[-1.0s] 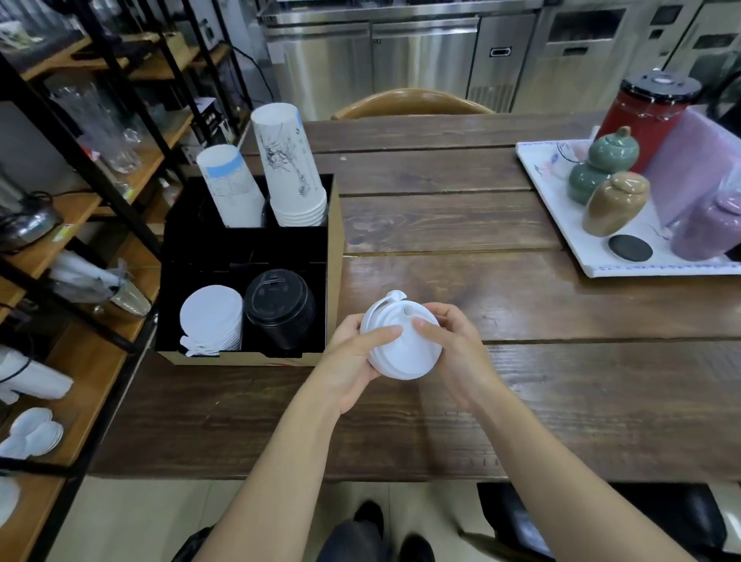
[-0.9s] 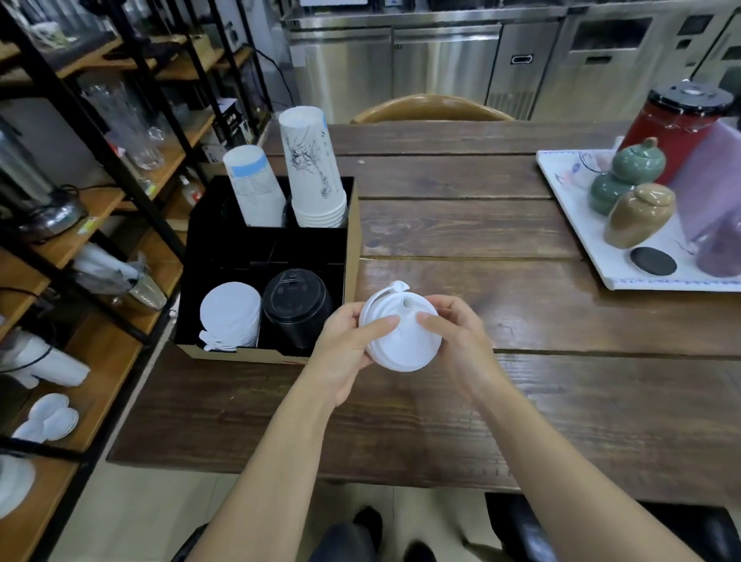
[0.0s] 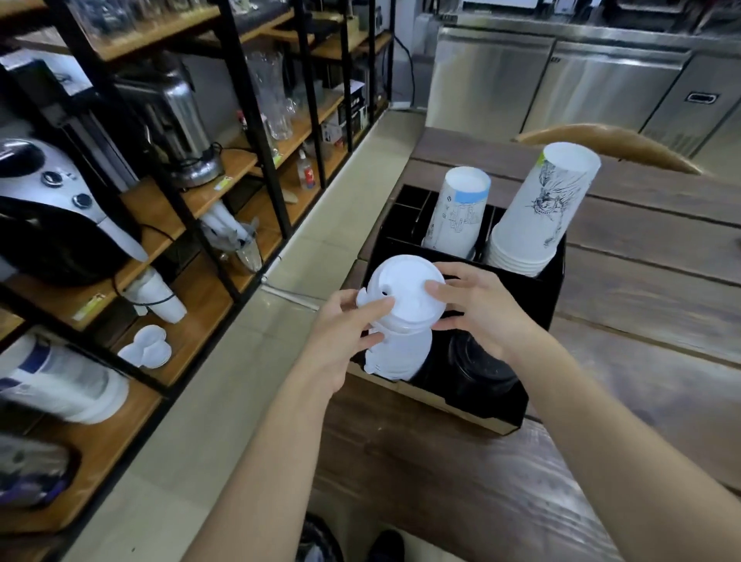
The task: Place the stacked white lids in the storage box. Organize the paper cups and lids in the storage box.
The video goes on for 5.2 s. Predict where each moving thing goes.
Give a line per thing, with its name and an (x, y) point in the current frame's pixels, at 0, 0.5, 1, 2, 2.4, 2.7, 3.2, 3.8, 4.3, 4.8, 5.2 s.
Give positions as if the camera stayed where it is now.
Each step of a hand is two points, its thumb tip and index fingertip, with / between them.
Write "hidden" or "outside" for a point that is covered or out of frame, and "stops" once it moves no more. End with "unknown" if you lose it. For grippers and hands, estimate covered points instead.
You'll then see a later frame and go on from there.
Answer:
stack of white lids: (404, 294) (398, 316) (398, 327) (414, 318) stops
left hand: (393, 299)/(377, 297) (388, 314)/(377, 332) (390, 328)/(373, 330) (569, 216)/(530, 152) (593, 238)/(545, 163) (531, 195)/(518, 174) (436, 144)/(444, 153) (455, 150)/(466, 179) (464, 159)/(476, 180) (451, 199)/(445, 197) (486, 303)/(481, 291)
right hand: (424, 285)/(417, 273) (411, 297)/(411, 305) (416, 310)/(413, 309) (535, 249)/(556, 187) (528, 239)/(564, 170) (547, 241)/(597, 198) (443, 257)/(469, 203) (430, 247)/(463, 207) (448, 244)/(463, 205) (496, 258)/(497, 243) (508, 316)/(510, 301)

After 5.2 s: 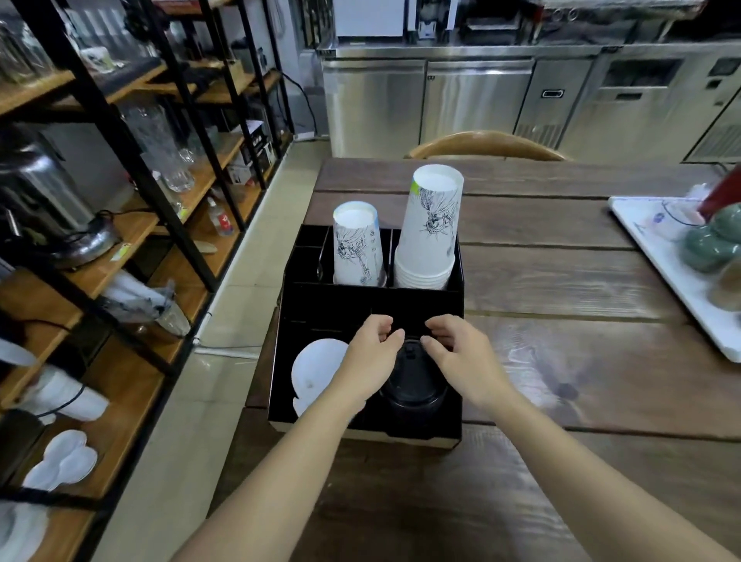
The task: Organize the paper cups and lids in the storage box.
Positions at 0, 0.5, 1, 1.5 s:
left hand: (400, 327)/(395, 314) (401, 338)/(401, 336) (403, 346)/(400, 343) (308, 315)/(315, 304)
right hand: (422, 334)/(422, 318) (432, 340)/(425, 339) (424, 349)/(422, 344) (371, 323)/(375, 314)

